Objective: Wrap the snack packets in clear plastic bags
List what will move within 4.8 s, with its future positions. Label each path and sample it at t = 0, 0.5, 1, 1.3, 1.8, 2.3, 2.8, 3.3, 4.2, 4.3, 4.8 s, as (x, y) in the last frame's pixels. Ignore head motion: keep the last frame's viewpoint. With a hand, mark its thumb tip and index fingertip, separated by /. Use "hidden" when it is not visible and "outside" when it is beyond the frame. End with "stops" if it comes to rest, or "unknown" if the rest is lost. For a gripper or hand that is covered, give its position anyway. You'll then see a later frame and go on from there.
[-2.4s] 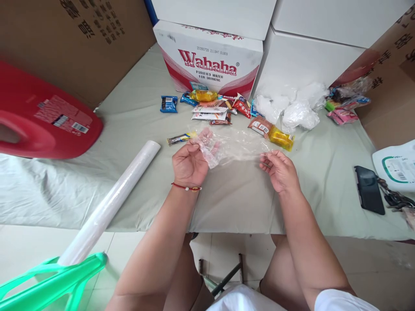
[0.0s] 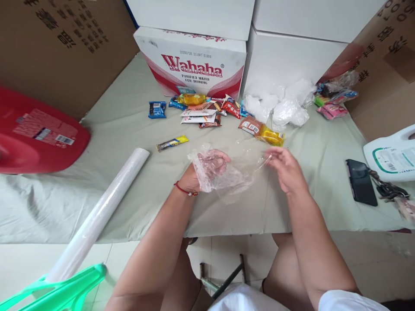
clear plastic wrap sheet: (233, 171) (239, 193) (237, 193) (238, 186) (236, 176) (234, 168) (232, 172) (239, 170) (228, 179) (230, 179) (235, 180)
left hand: (226, 161)/(229, 162) (239, 171)/(232, 183) (227, 164)/(224, 173) (224, 163)/(222, 169) (213, 153)/(216, 158) (197, 145)/(200, 151) (206, 156)/(201, 162) (210, 157)/(207, 164) (185, 148)/(171, 141) (183, 147)/(175, 139) (212, 154)/(211, 158)
right hand: (269, 158)/(272, 151) (250, 166)/(251, 170) (255, 167)/(252, 178) (253, 167)/(256, 172) (256, 159)/(256, 162) (261, 152)/(266, 156) (269, 153)/(271, 148) (218, 199)/(214, 199) (209, 231)/(194, 212) (206, 231)/(194, 209) (203, 232)/(194, 228)

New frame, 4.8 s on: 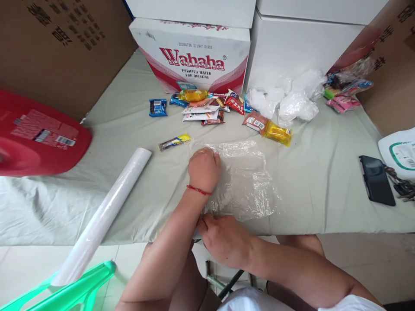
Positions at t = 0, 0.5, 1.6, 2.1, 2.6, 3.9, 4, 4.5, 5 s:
clear plastic wrap sheet: (240, 180) (241, 181) (233, 184) (231, 187) (231, 185) stops
left hand: (216, 153)/(214, 157) (223, 165)/(217, 153) (223, 164)/(214, 150) (224, 165)/(213, 151) (223, 165)/(212, 150) (215, 160)/(209, 147) stops
right hand: (208, 235)/(199, 230) (218, 194)/(213, 177) (218, 146)/(215, 144) (210, 147)/(212, 147) (207, 136)/(208, 139) (248, 152)/(246, 140) (247, 145)/(245, 137) (200, 99)/(206, 95) (214, 108)/(218, 96)

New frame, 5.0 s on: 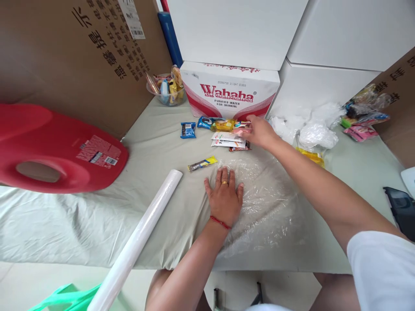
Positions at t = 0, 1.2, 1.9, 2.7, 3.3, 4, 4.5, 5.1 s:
clear plastic wrap sheet: (258, 207) (257, 205) (251, 207) (253, 205) (254, 206) (253, 213) (248, 215) (256, 216)
brown snack packet: hidden (276, 147) (253, 194) (252, 192) (252, 191) (250, 192) (248, 195) (256, 194)
pink snack packet: (242, 130) (252, 194) hidden hidden hidden hidden hidden hidden
left hand: (240, 183)/(233, 170) (236, 181)/(229, 169) (233, 178)/(226, 168) (246, 187)/(227, 169) (247, 187)/(223, 165) (242, 187)/(216, 165) (195, 185)/(200, 186) (255, 195)/(263, 188)
right hand: (242, 134)/(245, 123) (275, 151)/(278, 141) (252, 201)/(244, 183) (260, 176)/(252, 167) (244, 162)/(246, 161) (253, 201)/(241, 193) (258, 203)/(242, 205) (287, 209)/(274, 207)

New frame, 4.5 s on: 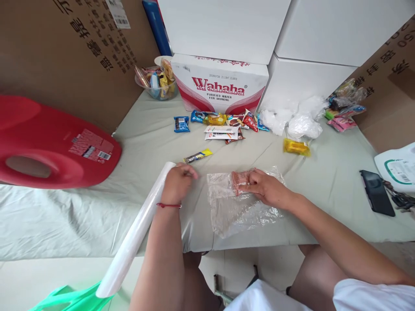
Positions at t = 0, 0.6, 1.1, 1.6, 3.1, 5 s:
clear plastic wrap sheet: (243, 200) (250, 201) (255, 201) (255, 200) (251, 195) (232, 177)
brown snack packet: (243, 182) (249, 181) (250, 181) (252, 182) (250, 182) (243, 182)
left hand: (192, 175)/(197, 176) (248, 182)/(255, 176) (252, 187)/(258, 178) (249, 183)/(255, 182) (241, 190)/(253, 189) (220, 169)/(205, 163)
right hand: (252, 190)/(237, 192) (277, 192)/(266, 191) (275, 163)/(277, 163) (264, 228)/(257, 217) (264, 193)/(254, 193) (241, 174)/(235, 174)

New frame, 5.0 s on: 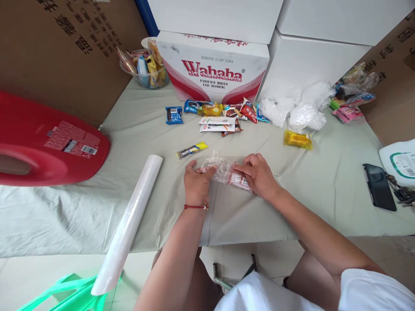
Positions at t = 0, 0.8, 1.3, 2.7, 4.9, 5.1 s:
clear plastic wrap sheet: (228, 172) (241, 173) (255, 180) (256, 177) (348, 109) hidden
brown snack packet: (240, 177) (244, 175) (246, 178) (253, 174) (349, 109) hidden
left hand: (215, 164)/(200, 158) (247, 182)/(251, 178) (242, 178)/(249, 180) (256, 188)/(261, 183) (248, 184)/(254, 190) (242, 198)/(247, 205)
right hand: (238, 169)/(231, 169) (247, 167)/(243, 157) (267, 173)/(267, 163) (267, 175)/(256, 182) (318, 130)/(330, 141) (279, 167)/(291, 174)

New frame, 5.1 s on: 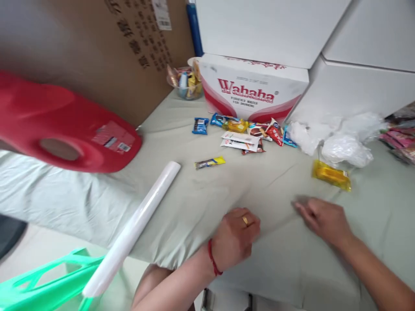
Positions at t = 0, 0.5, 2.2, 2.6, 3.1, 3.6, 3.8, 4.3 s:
roll of plastic wrap: (134, 227) (140, 218) (93, 187) (99, 183) stops
clear plastic tub: (188, 85) (188, 85) (188, 85) (188, 85) (186, 92) (185, 107) (237, 122) (248, 139)
bunch of assorted snack packets: (185, 79) (185, 79) (185, 79) (185, 79) (184, 88) (181, 104) (239, 122) (271, 135)
left hand: (253, 234)/(257, 248) (151, 222)/(142, 212) (107, 180)/(92, 178) (171, 122)/(172, 121) (191, 104)/(187, 97) (175, 130)/(164, 129) (211, 111)/(208, 120) (249, 154)/(249, 160)
right hand: (302, 203)/(317, 215) (295, 202)/(304, 212) (302, 200)/(308, 209) (301, 204)/(305, 210) (301, 203)/(303, 209) (302, 200)/(309, 212) (301, 200)/(306, 211) (317, 211)/(309, 202)

